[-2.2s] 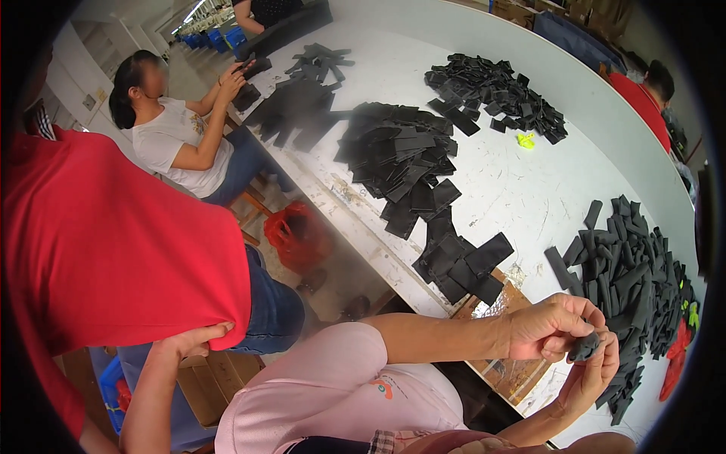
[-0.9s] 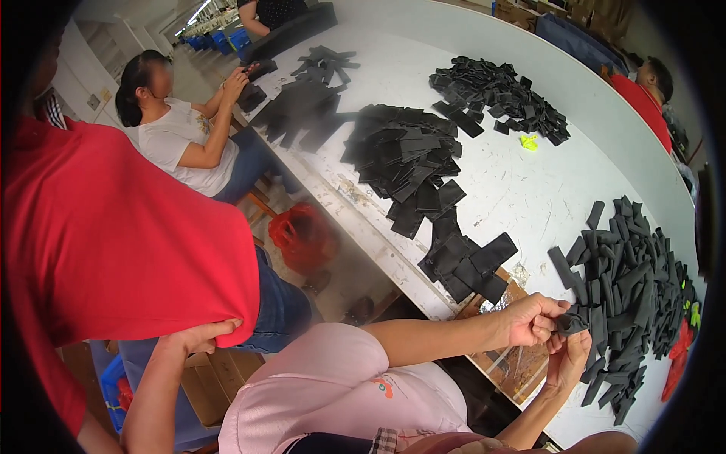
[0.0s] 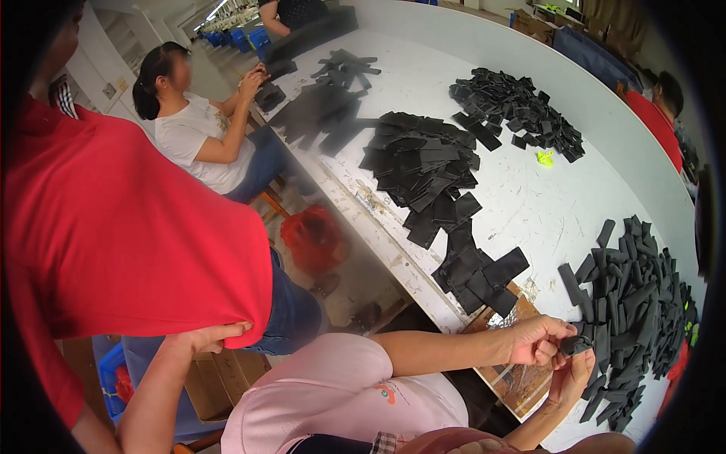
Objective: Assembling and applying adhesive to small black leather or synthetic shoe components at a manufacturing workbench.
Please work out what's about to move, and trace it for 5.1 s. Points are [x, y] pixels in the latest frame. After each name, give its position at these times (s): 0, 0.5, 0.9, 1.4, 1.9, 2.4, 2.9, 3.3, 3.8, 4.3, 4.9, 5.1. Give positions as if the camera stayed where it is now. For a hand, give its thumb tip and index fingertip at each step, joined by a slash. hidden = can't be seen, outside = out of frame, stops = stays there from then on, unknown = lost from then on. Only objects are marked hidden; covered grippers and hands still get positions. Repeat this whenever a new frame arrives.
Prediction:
black fabric sleeve: [575, 344] [575, 347] [576, 346] [586, 343] [575, 340] [574, 337] [575, 356] [577, 335] [591, 364] [586, 339] [587, 329] [568, 345]
left hand: [568, 330]/[569, 331] [576, 330]/[577, 336] [579, 335]/[572, 342] [582, 326]/[579, 328] [572, 316]/[567, 321] [565, 319]/[570, 314] [571, 344]/[573, 337] [568, 318]/[571, 317] [586, 349]/[590, 341] [576, 321]/[576, 321] [570, 312]/[577, 308] [555, 331]/[556, 329]
right hand: [581, 343]/[574, 345] [582, 344]/[574, 344] [583, 344]/[572, 348] [590, 335]/[583, 341] [581, 340]/[575, 339] [576, 337]/[571, 335] [570, 351]/[571, 342] [578, 335]/[574, 335] [586, 343]/[583, 332] [586, 341]/[582, 336] [583, 332]/[578, 332] [568, 343]/[564, 344]

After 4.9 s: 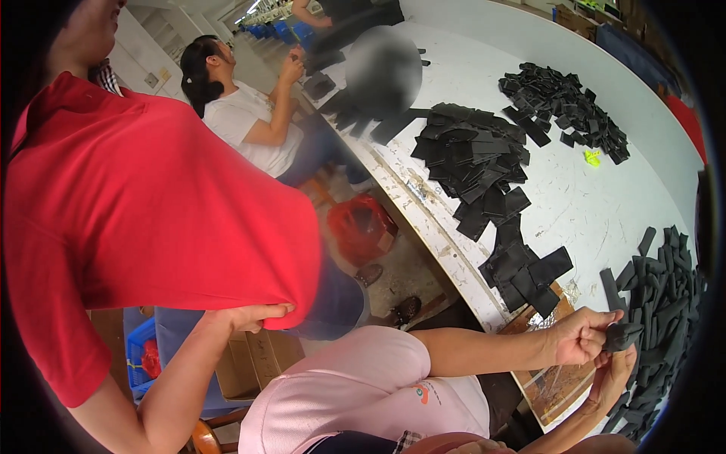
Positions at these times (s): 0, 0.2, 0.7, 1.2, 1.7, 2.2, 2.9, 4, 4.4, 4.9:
black fabric sleeve: [622, 336] [602, 352] [600, 360] [598, 355] [609, 357] [607, 352] [609, 339] [603, 347] [609, 349] [610, 357]
left hand: [608, 316]/[615, 312] [592, 335]/[593, 333] [594, 355]/[596, 346] [593, 340]/[593, 341] [603, 349]/[612, 344] [606, 341]/[609, 338] [613, 354]/[624, 338] [603, 356]/[607, 349] [607, 365]/[602, 354] [616, 367]/[618, 357]
right hand: [618, 339]/[612, 338] [602, 349]/[598, 350] [606, 349]/[602, 346] [596, 350]/[597, 346] [630, 365]/[629, 349] [595, 372]/[608, 359] [602, 353]/[603, 353] [593, 353]/[589, 361] [590, 356]/[583, 372] [584, 366]/[581, 375]

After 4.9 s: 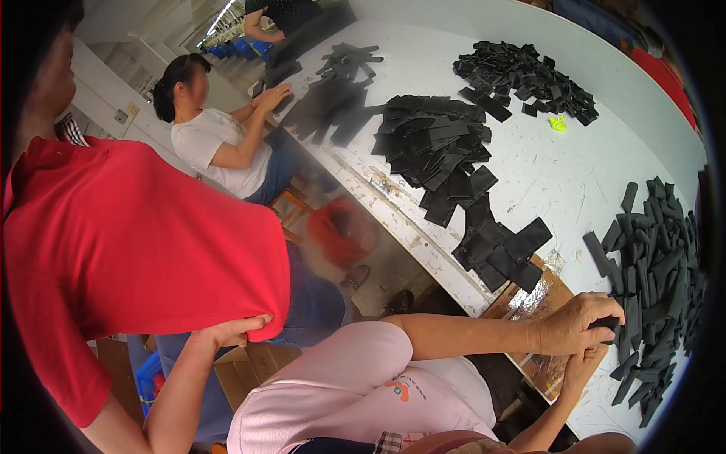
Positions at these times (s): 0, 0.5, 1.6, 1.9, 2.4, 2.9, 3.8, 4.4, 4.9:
black fabric sleeve: [606, 325] [603, 329] [599, 321] [601, 311] [595, 312] hidden hidden hidden hidden
black fabric sleeve: [529, 239] [529, 239] [529, 239] [529, 239] [529, 239] [521, 232] [556, 348] [577, 356] [575, 350]
left hand: [611, 335]/[612, 324] [604, 332]/[605, 326] [608, 327]/[624, 303] [610, 286]/[614, 282] [600, 290]/[602, 283] [521, 222]/[515, 208] [558, 339]/[567, 324] [544, 343]/[549, 336] [545, 347]/[542, 346]
right hand: [580, 336]/[579, 346] [577, 336]/[579, 350] [578, 324]/[578, 341] [584, 321]/[585, 334] [579, 319]/[580, 336] [614, 338]/[598, 335] [537, 349]/[556, 329] [567, 349]/[565, 342] [564, 346]/[566, 337]

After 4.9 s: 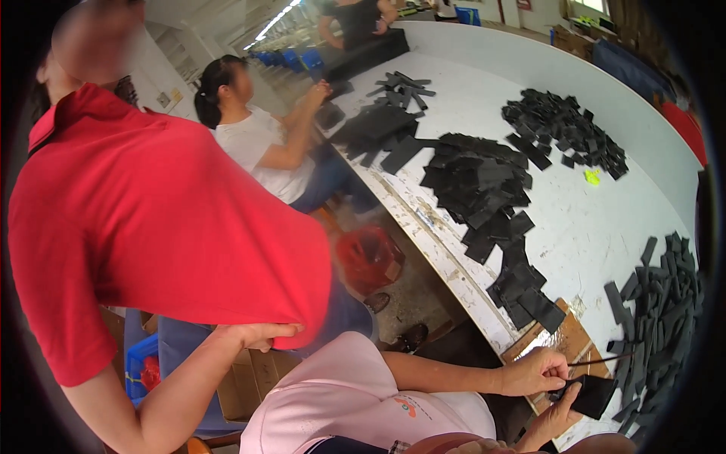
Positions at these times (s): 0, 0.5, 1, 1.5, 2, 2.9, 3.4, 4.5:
black fabric sleeve: [586, 394] [580, 409] [598, 397] [583, 394] [577, 385] [565, 372] [553, 401] [620, 353]
left hand: [564, 386]/[561, 386] [564, 391]/[558, 394] [568, 383]/[573, 380] [565, 375]/[568, 375] [566, 375]/[565, 374] [551, 378]/[560, 366] [545, 402]/[572, 390] [616, 333]/[627, 340]
right hand: [577, 390]/[579, 383] [558, 407]/[562, 399] [591, 393]/[575, 396] [572, 389]/[572, 384] [575, 382]/[564, 384] [558, 387]/[558, 384] [574, 388]/[566, 391] [623, 351]/[609, 365]

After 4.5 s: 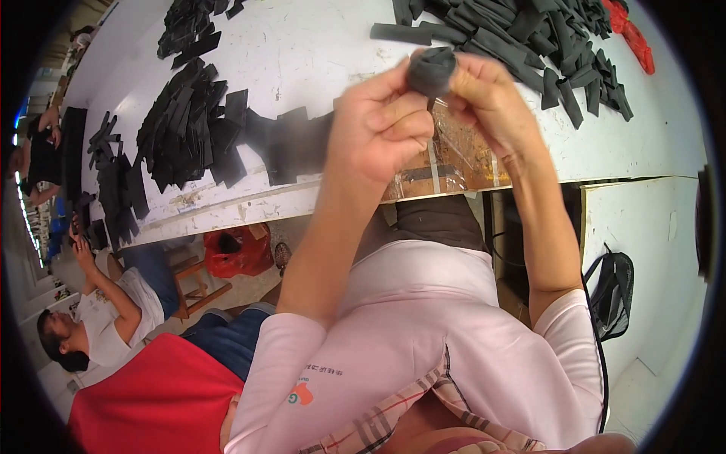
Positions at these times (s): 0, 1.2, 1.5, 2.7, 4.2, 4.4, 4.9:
black fabric sleeve: [431, 72] [442, 85] [417, 64] [448, 87] hidden hidden hidden
black fabric sleeve: [318, 134] [318, 134] [318, 134] [318, 134] [344, 119] [341, 124] [322, 95]
left hand: [400, 59]/[428, 47] [421, 79]/[408, 46] [395, 69]/[399, 53] [463, 96]/[458, 83] [332, 118]/[330, 110] [329, 117]/[324, 114] [308, 104]/[301, 99]
right hand: [443, 60]/[446, 90] [441, 82]/[438, 97] [434, 102]/[458, 89] [431, 116]/[438, 123] [423, 156]/[415, 182] [412, 163]/[408, 187] [391, 175]/[395, 184]

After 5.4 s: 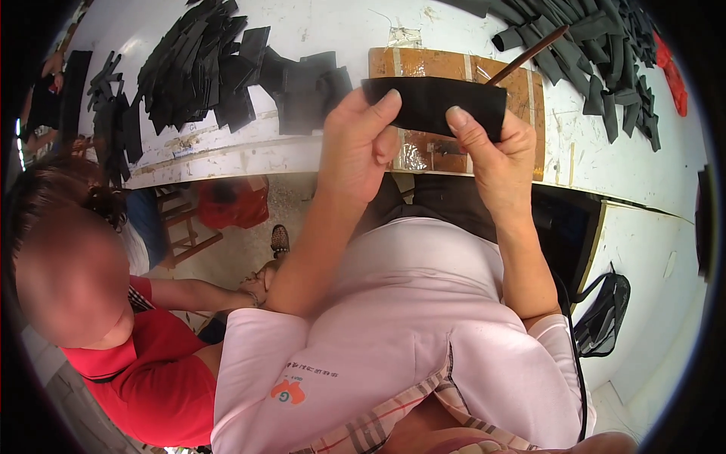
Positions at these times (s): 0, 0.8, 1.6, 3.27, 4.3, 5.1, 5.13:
black fabric sleeve: [433, 107] [451, 128] [448, 120] [405, 116] [340, 130] [406, 122] [408, 125]
left hand: [393, 97]/[399, 93] [438, 122]/[433, 124] [450, 133]/[447, 133] [188, 329]/[170, 319] [339, 152]/[332, 143] [390, 143]/[386, 103] [387, 139]/[386, 109]
right hand: [459, 111]/[455, 109] [461, 142]/[470, 138] [467, 136]/[467, 133] [424, 103]/[418, 105] [360, 118]/[374, 130] [437, 120]/[430, 116] [432, 124]/[427, 120]

